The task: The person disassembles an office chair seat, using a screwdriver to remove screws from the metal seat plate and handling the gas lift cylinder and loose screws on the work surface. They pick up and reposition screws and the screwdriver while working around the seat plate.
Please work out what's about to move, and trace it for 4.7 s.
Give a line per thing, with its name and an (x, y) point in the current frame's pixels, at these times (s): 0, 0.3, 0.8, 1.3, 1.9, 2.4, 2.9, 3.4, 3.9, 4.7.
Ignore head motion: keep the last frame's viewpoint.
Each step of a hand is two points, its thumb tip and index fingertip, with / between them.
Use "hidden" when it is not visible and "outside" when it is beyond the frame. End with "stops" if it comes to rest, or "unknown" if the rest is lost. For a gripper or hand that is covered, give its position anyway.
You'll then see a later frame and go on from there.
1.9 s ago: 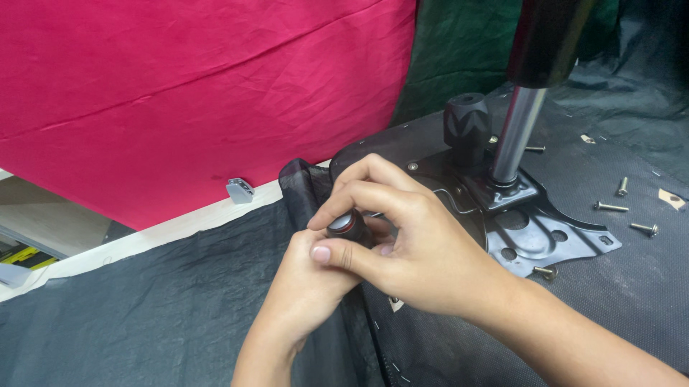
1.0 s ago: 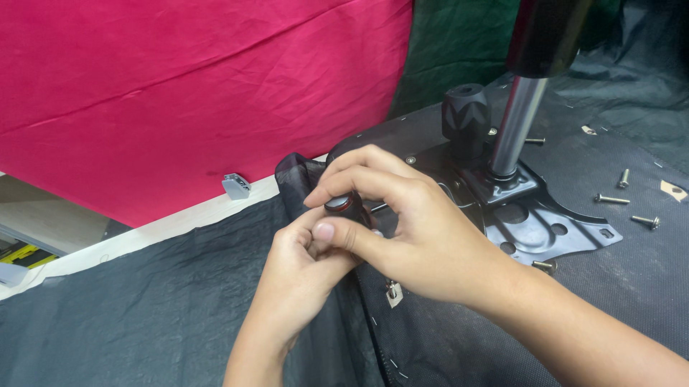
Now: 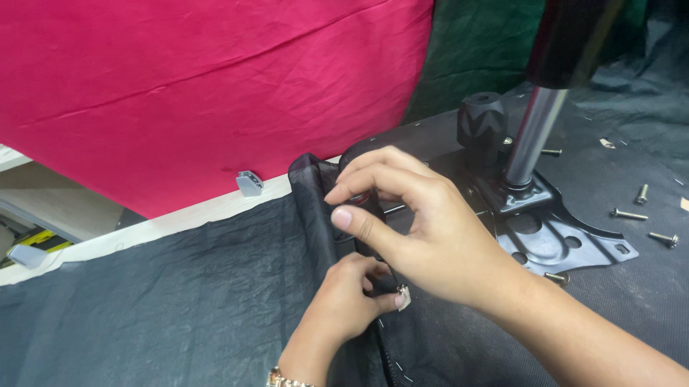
screwdriver with dark red handle: (371, 226) (369, 228) (382, 211) (459, 168) (524, 211) (468, 277) (533, 354) (517, 372) (472, 374) (462, 379)
long silver screw: (402, 291) (404, 292) (402, 276) (405, 261) (449, 247) stops
left hand: (401, 303)/(388, 272) (407, 303)/(396, 290) (414, 281)/(398, 278) (420, 256)/(418, 250) (432, 282)/(433, 267) (449, 359)/(444, 343) (428, 380)/(443, 362) (429, 383)/(441, 360) outside/(437, 367) (430, 381)/(437, 363)
right hand: (341, 221)/(335, 204) (348, 210)/(330, 189) (368, 179)/(350, 161) (454, 111)/(466, 57) (517, 192)/(530, 153) (440, 230)/(447, 204) (511, 263)/(543, 312) (511, 270)/(533, 313) (458, 273)/(483, 312) (443, 276)/(460, 317)

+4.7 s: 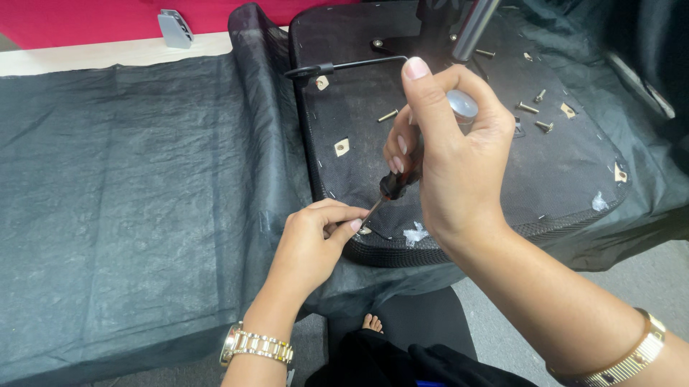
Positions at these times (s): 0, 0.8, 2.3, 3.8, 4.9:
screwdriver with dark red handle: (409, 169) (385, 177) (413, 137) (393, 204) (369, 198)
silver screw: (360, 228) hidden (368, 217) (364, 315) (354, 311)
left hand: (360, 223)/(367, 211) (376, 228)/(367, 221) (354, 219)/(366, 208) (430, 190)/(410, 123) (393, 164)/(363, 81)
right hand: (414, 68)/(417, 118) (367, 73)/(379, 150) (400, 86)/(413, 86) (389, 128)/(361, 128) (368, 148)/(359, 113)

